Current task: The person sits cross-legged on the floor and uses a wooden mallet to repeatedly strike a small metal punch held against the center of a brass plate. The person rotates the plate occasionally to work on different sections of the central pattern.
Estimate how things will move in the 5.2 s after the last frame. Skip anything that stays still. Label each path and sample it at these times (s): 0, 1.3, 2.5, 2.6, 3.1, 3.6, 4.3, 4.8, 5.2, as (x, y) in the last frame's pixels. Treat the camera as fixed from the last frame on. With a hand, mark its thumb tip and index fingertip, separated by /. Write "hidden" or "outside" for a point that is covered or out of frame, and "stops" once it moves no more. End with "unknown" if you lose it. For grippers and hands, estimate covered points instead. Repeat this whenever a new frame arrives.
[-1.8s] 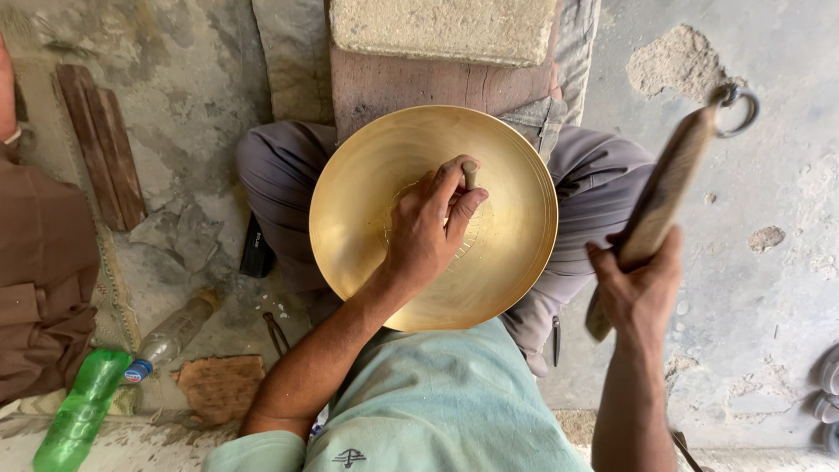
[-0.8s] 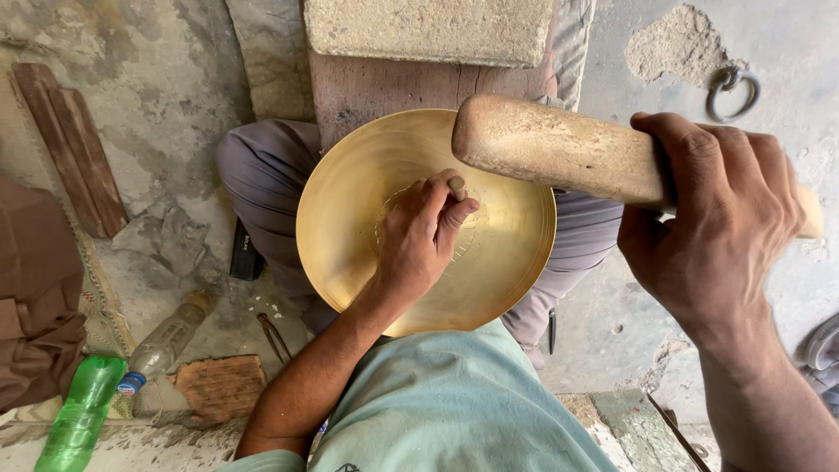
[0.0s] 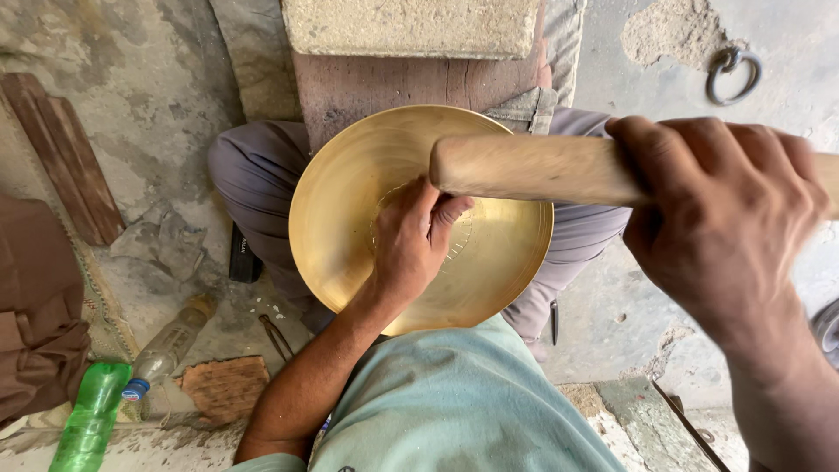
wooden mallet stick: (640, 173) (665, 195) (665, 210) (651, 198) (660, 194) (665, 196) (648, 213) (638, 236) (629, 243)
small metal punch: hidden (469, 194) (474, 205) (482, 199) (490, 205) (489, 208) (492, 214) (490, 226) (488, 234)
left hand: (471, 200)/(457, 180) (483, 209)/(468, 187) (486, 222)/(475, 196) (486, 224)/(479, 195) (488, 228)/(485, 201) (487, 231)/(487, 205) (488, 238)/(492, 212) (484, 242)/(494, 216) (487, 249)/(497, 222)
right hand: (646, 155)/(627, 133) (648, 181)/(660, 162) (645, 197)/(650, 173) (649, 192)/(654, 173) (648, 209)/(654, 177) (643, 212)/(651, 184) (638, 232)/(642, 198) (630, 236)/(640, 204) (617, 244)/(632, 217)

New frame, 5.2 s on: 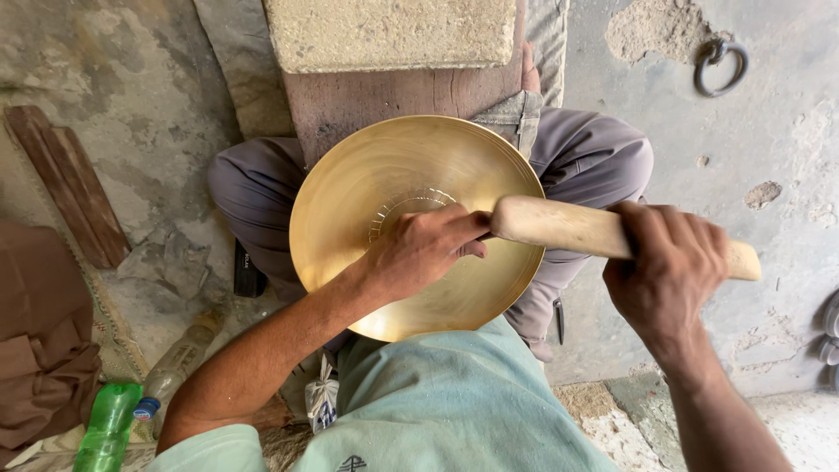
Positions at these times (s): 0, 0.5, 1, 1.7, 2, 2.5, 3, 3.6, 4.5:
wooden mallet stick: (624, 237) (650, 236) (619, 246) (605, 267) (612, 268) (629, 240) (592, 227) (588, 229) (611, 163)
small metal punch: (484, 236) (496, 232) (496, 238) (493, 249) (499, 250) (437, 213) (279, 172) (293, 288) (437, 185)
left hand: (484, 251)/(492, 223) (484, 255)/(492, 229) (483, 261)/(490, 234) (476, 258)/(490, 246) (473, 258)/(492, 248) (442, 228)/(440, 207) (301, 189)/(283, 174) (323, 299)/(314, 288) (457, 197)/(440, 182)
right hand: (613, 239)/(626, 212) (604, 245)/(614, 222) (606, 254)/(611, 238) (599, 269)/(613, 251) (591, 266)/(603, 250) (577, 251)/(602, 230) (552, 218)/(580, 190) (548, 226)/(570, 206) (614, 171)/(638, 129)

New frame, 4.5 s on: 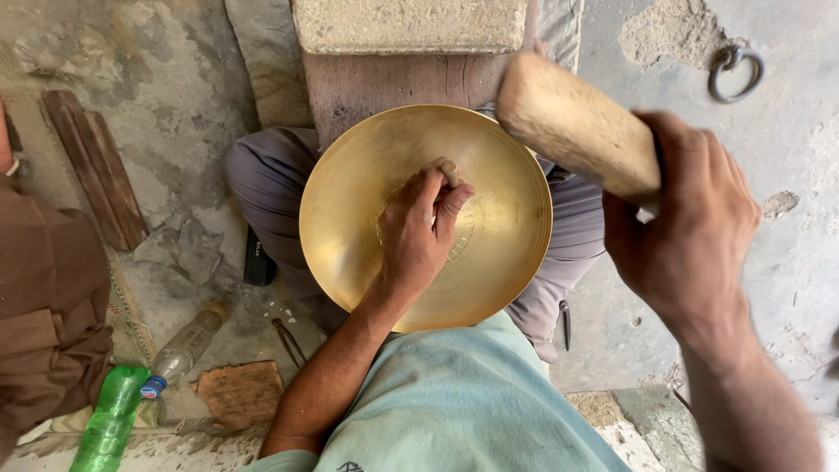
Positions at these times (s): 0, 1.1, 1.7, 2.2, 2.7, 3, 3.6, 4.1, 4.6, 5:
wooden mallet stick: (623, 155) (639, 146) (633, 137) (620, 143) (642, 168) (648, 172) (653, 161) (649, 197) (649, 222) (641, 264)
small metal punch: (448, 174) (454, 187) (457, 183) (466, 184) (472, 187) (478, 197) (480, 197) (491, 201) (485, 208) (238, 239)
left hand: (468, 187)/(452, 172) (475, 194)/(457, 187) (478, 199)/(462, 184) (482, 203)/(466, 185) (487, 209)/(471, 186) (489, 215)/(476, 190) (491, 218)/(480, 190) (495, 226)/(490, 194) (480, 222)/(475, 205) (269, 224)/(266, 216)
right hand: (626, 163)/(650, 120) (648, 134)/(632, 110) (661, 155)/(636, 115) (651, 157)/(642, 127) (649, 157)/(652, 128) (664, 170)/(653, 140) (655, 182)/(650, 152) (645, 186)/(651, 157) (655, 211)/(661, 189) (607, 254)/(638, 242)

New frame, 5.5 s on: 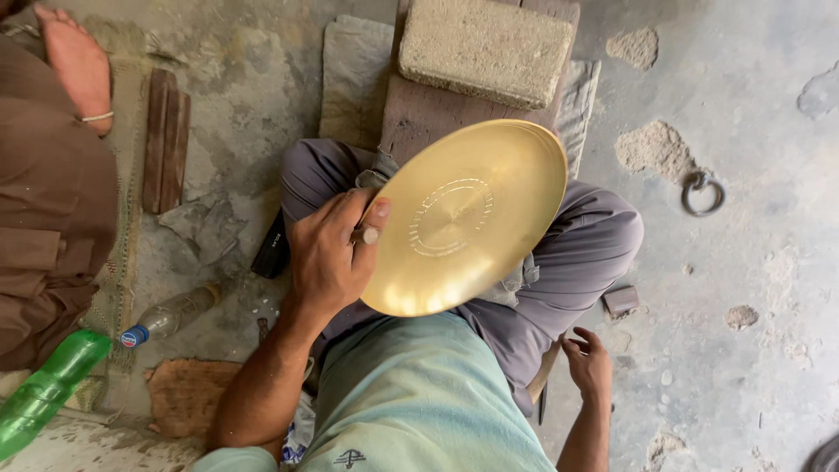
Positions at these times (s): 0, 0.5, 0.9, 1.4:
round brass plate: (459, 218) (455, 188) (442, 197) (445, 202)
small metal punch: (367, 236) (325, 199) (330, 144) (311, 235)
left hand: (382, 204)/(371, 208) (356, 161)/(353, 171) (365, 108)/(361, 112) (334, 216)/(337, 213)
right hand: (559, 325)/(573, 309) (594, 303)/(606, 290) (587, 273)/(594, 260) (541, 231)/(542, 235)

